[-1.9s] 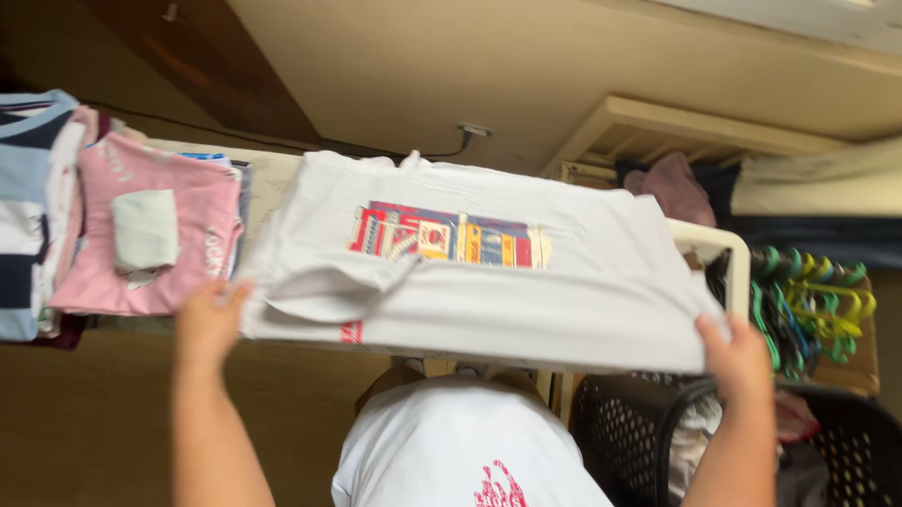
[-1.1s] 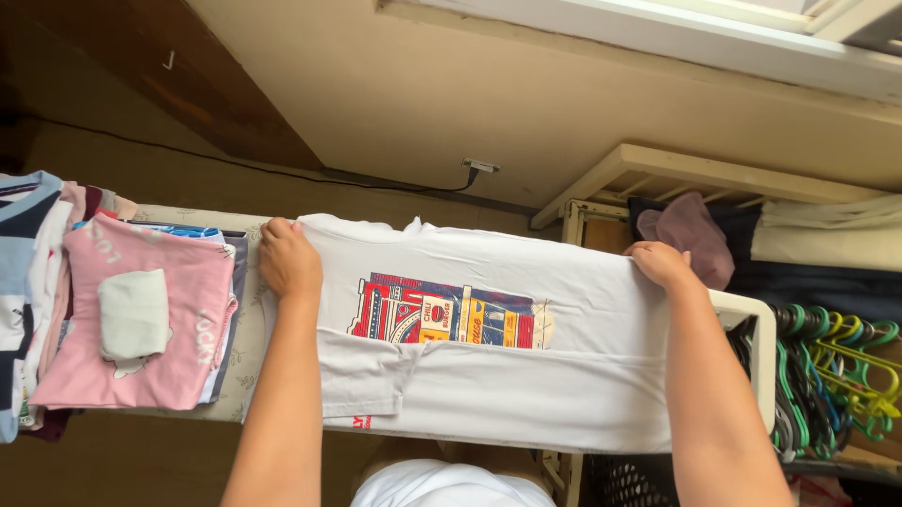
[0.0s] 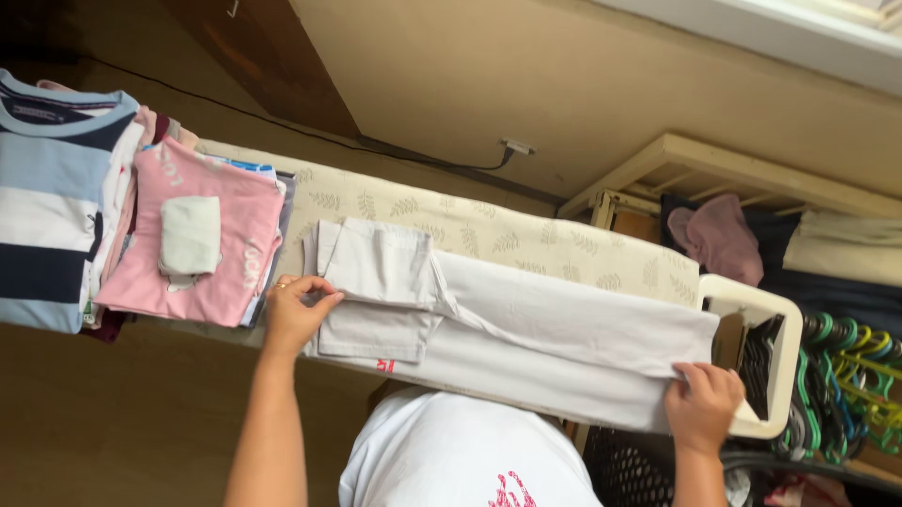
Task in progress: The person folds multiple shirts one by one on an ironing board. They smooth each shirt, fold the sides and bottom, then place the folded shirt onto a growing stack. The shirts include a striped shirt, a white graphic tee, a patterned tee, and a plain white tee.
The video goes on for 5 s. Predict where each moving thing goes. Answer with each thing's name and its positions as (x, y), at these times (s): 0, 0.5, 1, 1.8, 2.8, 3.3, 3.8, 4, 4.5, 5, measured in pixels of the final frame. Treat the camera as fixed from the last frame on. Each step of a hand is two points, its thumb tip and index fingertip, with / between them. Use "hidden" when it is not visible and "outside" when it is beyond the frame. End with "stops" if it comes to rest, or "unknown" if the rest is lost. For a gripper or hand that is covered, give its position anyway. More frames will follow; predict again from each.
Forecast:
white graphic T-shirt with red logo: (507, 328) (491, 332) (498, 342) (499, 346) (493, 320) (487, 323) (507, 335) (507, 336) (587, 327) (515, 322)
left hand: (339, 291)/(328, 285) (329, 305)/(313, 297) (320, 291)/(328, 271) (372, 268)/(351, 232) (550, 344)/(556, 300) (633, 359)/(637, 352) (624, 347)/(646, 340) (669, 375)/(680, 355) (652, 379)/(664, 355) (430, 331)/(429, 279)
right hand: (683, 372)/(681, 362) (664, 385)/(661, 375) (421, 290)/(416, 281) (456, 293)/(456, 281) (679, 338)/(716, 337) (683, 361)/(700, 363) (632, 466)/(601, 439) (536, 407)/(538, 363) (575, 327)/(596, 304) (546, 371)/(554, 353)

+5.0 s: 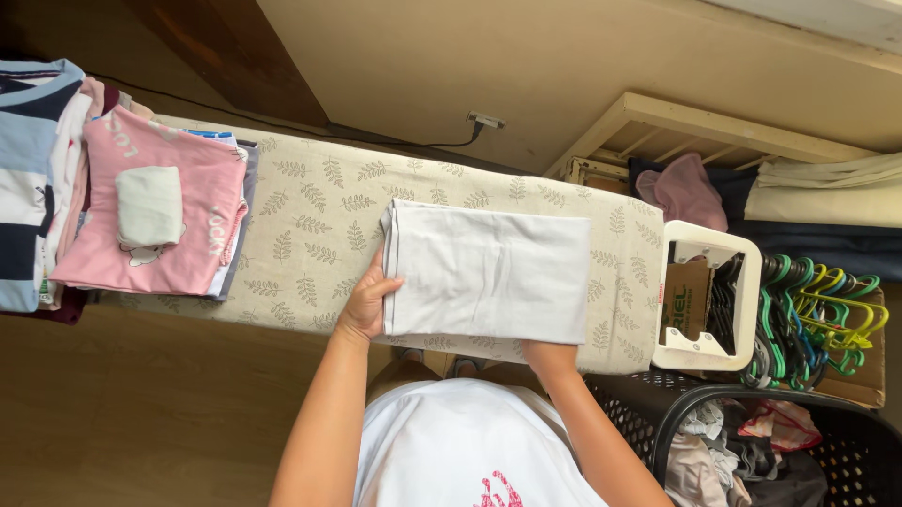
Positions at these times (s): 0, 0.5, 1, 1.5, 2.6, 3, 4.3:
white graphic T-shirt with red logo: (486, 273) (484, 270) (496, 273) (492, 274) (454, 264) (431, 258) outside
left hand: (401, 284)/(398, 235) (391, 258)/(388, 214) (465, 251)/(445, 210) (413, 242)/(418, 254) (406, 232)/(386, 210) (383, 264)/(390, 209) (5, 191)/(11, 167)
right hand: (521, 321)/(528, 304) (558, 320)/(558, 313) (548, 253)/(575, 226) (571, 287)/(584, 271) (492, 271)/(521, 255) (473, 255)/(481, 228) (133, 231)/(149, 210)

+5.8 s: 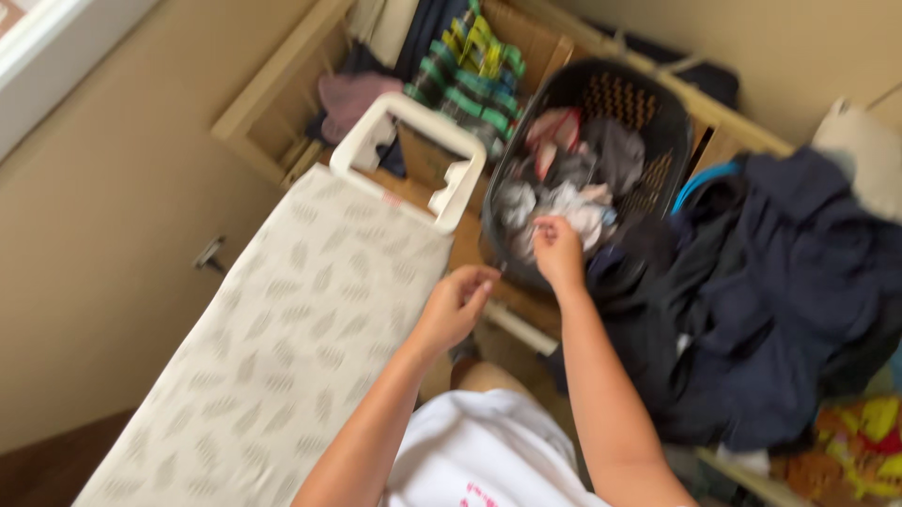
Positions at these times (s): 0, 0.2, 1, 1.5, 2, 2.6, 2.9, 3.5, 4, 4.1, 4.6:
white bear-print T-shirt with peach collar: (516, 206) (506, 210) (391, 100) (214, 315) (244, 348) (277, 353) (273, 254) (321, 272) (279, 323) (252, 333) (327, 305)
left hand: (490, 285)/(497, 275) (505, 254)/(510, 248) (338, 154)/(331, 136) (129, 333)/outside (298, 368)/(277, 357) (188, 422)/(179, 415) (125, 310)/(98, 283) (136, 368)/(129, 346) outside outside (233, 455)/(249, 450)
right hand: (527, 236)/(527, 221) (512, 227)/(517, 216) (505, 216)/(502, 161) (394, 217)/(370, 198) (375, 306)/(325, 254) (427, 214)/(416, 213) (399, 120)/(385, 122) (477, 301)/(466, 292) (367, 450)/(383, 419) (322, 491)/(317, 466) (447, 219)/(444, 191)

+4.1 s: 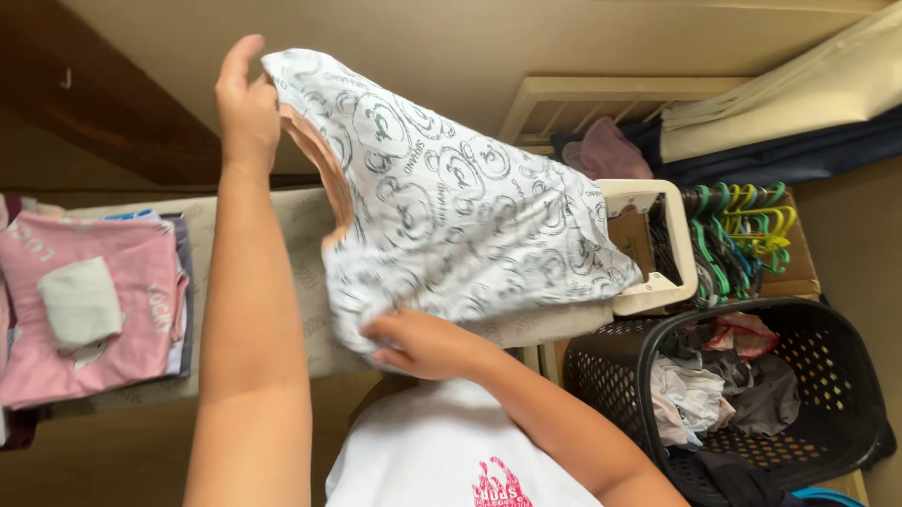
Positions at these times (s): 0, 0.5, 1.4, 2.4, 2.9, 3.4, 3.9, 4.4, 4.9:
white bear-print T-shirt with peach collar: (451, 218) (476, 250) (444, 127) (446, 271) (450, 281) (435, 280) (439, 280) (437, 282) (440, 275)
left hand: (270, 89)/(262, 52) (322, 268)/(327, 275) (176, 82)/(184, 99) (287, 254)/(271, 267) (272, 348)/(264, 365) (247, 257)/(242, 269) (276, 208)/(272, 208) (363, 257)/(345, 227) (388, 265)/(373, 235)
right hand: (388, 362)/(395, 342) (617, 289)/(637, 269) (717, 103)/(716, 93) (568, 221)/(585, 225) (616, 299)/(632, 304) (584, 214)/(593, 214) (581, 160)/(587, 164) (488, 238)/(490, 205) (488, 245)/(496, 215)

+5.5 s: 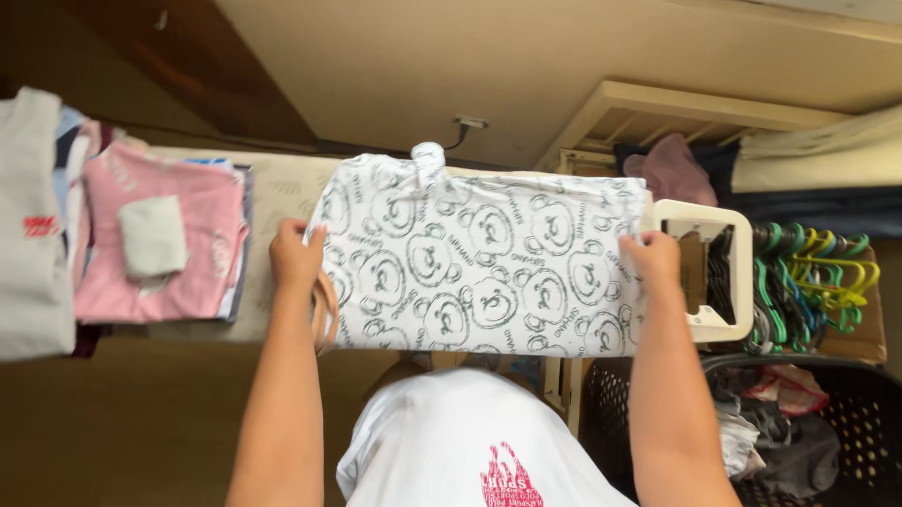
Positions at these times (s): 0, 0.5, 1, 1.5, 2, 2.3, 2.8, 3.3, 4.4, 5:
white bear-print T-shirt with peach collar: (479, 262) (488, 277) (484, 43) (470, 236) (476, 234) (469, 234) (471, 240) (477, 236) (470, 232) (480, 241)
left hand: (323, 235)/(300, 229) (260, 191)/(254, 187) unknown
right hand: (621, 246)/(632, 249) (712, 232)/(723, 206) (856, 79)/(880, 64) (626, 289)/(630, 283) (492, 269)/(492, 247) (603, 248)/(619, 224) (432, 181)/(452, 163) (442, 267)/(450, 264) (401, 244)/(402, 211) (625, 253)/(649, 246)

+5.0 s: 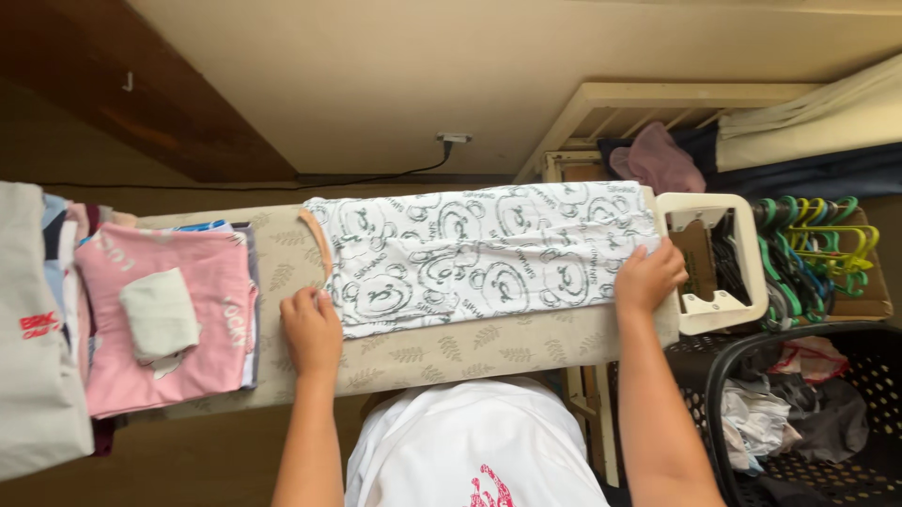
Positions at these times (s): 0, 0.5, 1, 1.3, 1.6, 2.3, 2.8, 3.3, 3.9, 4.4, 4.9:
white bear-print T-shirt with peach collar: (486, 258) (480, 258) (482, 275) (481, 273) (491, 285) (489, 256) (493, 294) (484, 298) (495, 296) (478, 302) (472, 295)
left hand: (324, 295)/(313, 291) (327, 287)/(315, 306) (323, 326)/(307, 352) (307, 248)/(289, 255) (329, 192)/(312, 203) (313, 163)/(312, 157) (340, 317)/(327, 307) (340, 301)/(324, 289) (341, 324)/(338, 287) (377, 273)/(356, 250) (443, 299)/(444, 294)
right hand: (633, 249)/(655, 239) (633, 250)/(649, 256) (643, 292)/(660, 296) (633, 204)/(648, 197) (592, 184)/(606, 190) (657, 155)/(651, 129) (654, 290)/(646, 286) (549, 284)/(543, 264) (438, 297)/(425, 282) (466, 272)/(459, 255) (607, 295)/(601, 281)

